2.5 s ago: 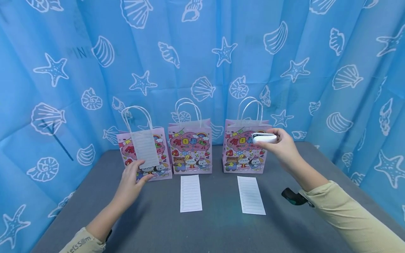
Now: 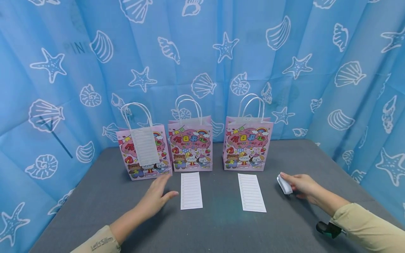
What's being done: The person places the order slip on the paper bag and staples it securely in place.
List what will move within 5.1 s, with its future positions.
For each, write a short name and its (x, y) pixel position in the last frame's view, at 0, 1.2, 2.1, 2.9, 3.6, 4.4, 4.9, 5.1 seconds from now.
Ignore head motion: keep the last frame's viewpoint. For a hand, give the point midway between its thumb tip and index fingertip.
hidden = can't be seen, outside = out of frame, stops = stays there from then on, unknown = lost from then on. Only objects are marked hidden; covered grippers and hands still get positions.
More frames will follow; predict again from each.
left hand: (178, 184) (185, 186) (185, 187) (185, 186) (186, 185) stops

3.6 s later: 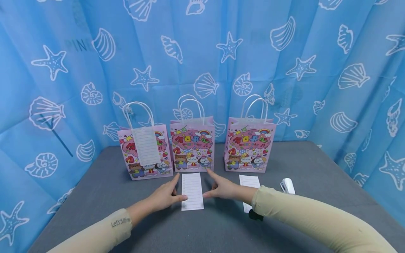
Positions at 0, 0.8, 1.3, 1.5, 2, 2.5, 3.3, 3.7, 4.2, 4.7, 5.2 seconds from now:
white lined order slip: (192, 191) (192, 191) (192, 191) (192, 191) (192, 189) (194, 181) (197, 170) (197, 161) (195, 150) (194, 145) (194, 144)
left hand: (187, 186) (189, 183) (189, 186) (190, 185) (190, 189) (190, 182) (192, 170) (190, 152) (185, 127) (188, 122) (190, 127)
right hand: (208, 181) (203, 182) (203, 184) (202, 185) (203, 181) (206, 167) (209, 155) (209, 147) (208, 139) (206, 134) (205, 133)

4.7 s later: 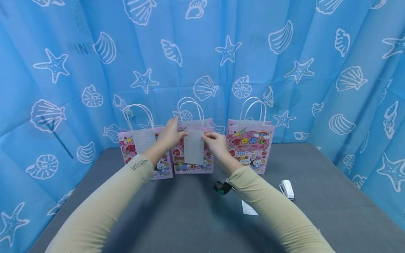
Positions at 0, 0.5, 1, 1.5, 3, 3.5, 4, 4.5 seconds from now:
right hand: (206, 136) (204, 134) (206, 123) (205, 126) (249, 127) (272, 134) (286, 145) (290, 162)

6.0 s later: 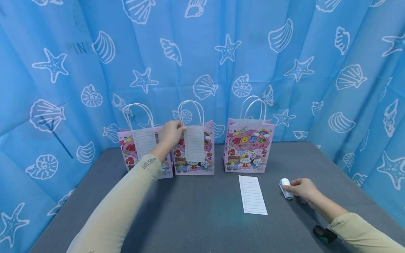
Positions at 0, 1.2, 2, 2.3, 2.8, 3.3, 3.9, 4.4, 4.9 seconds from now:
small white stapler: (286, 188) (279, 174) (269, 165) (264, 162) (257, 156) (252, 155) (241, 144) (228, 137) (218, 130)
right hand: (290, 187) (281, 174) (271, 166) (266, 161) (261, 152) (257, 146) (244, 143) (231, 138) (220, 131)

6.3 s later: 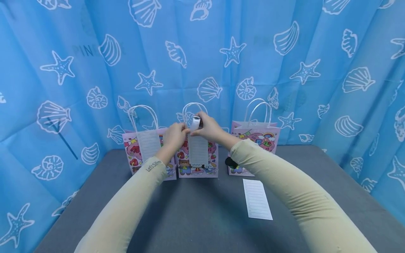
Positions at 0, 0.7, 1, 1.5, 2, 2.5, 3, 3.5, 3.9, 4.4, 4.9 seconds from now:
small white stapler: (196, 124) (194, 128) (193, 128) (193, 127) (220, 112) (246, 122) (270, 130) (285, 138) (294, 147) (298, 157) (301, 173)
left hand: (193, 131) (193, 131) (193, 132) (191, 132) (192, 128) (184, 125) (180, 137) (185, 147) (192, 156) (195, 164) (198, 170)
right hand: (196, 127) (195, 132) (195, 133) (194, 128) (219, 113) (247, 120) (267, 126) (282, 133) (292, 141) (302, 152) (306, 167)

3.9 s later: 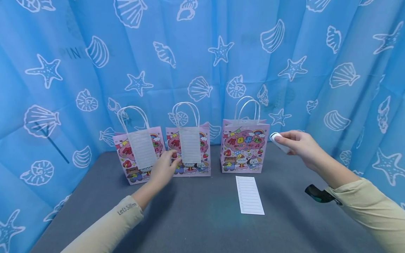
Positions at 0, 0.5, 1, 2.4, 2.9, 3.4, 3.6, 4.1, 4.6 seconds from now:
small white stapler: (280, 143) (286, 153) (289, 168) (292, 187) stops
left hand: (183, 155) (187, 163) (191, 168) (202, 177) (205, 179) (211, 181) (214, 182) (224, 185) (233, 187)
right hand: (280, 137) (290, 148) (295, 161) (298, 181) (297, 182) unknown

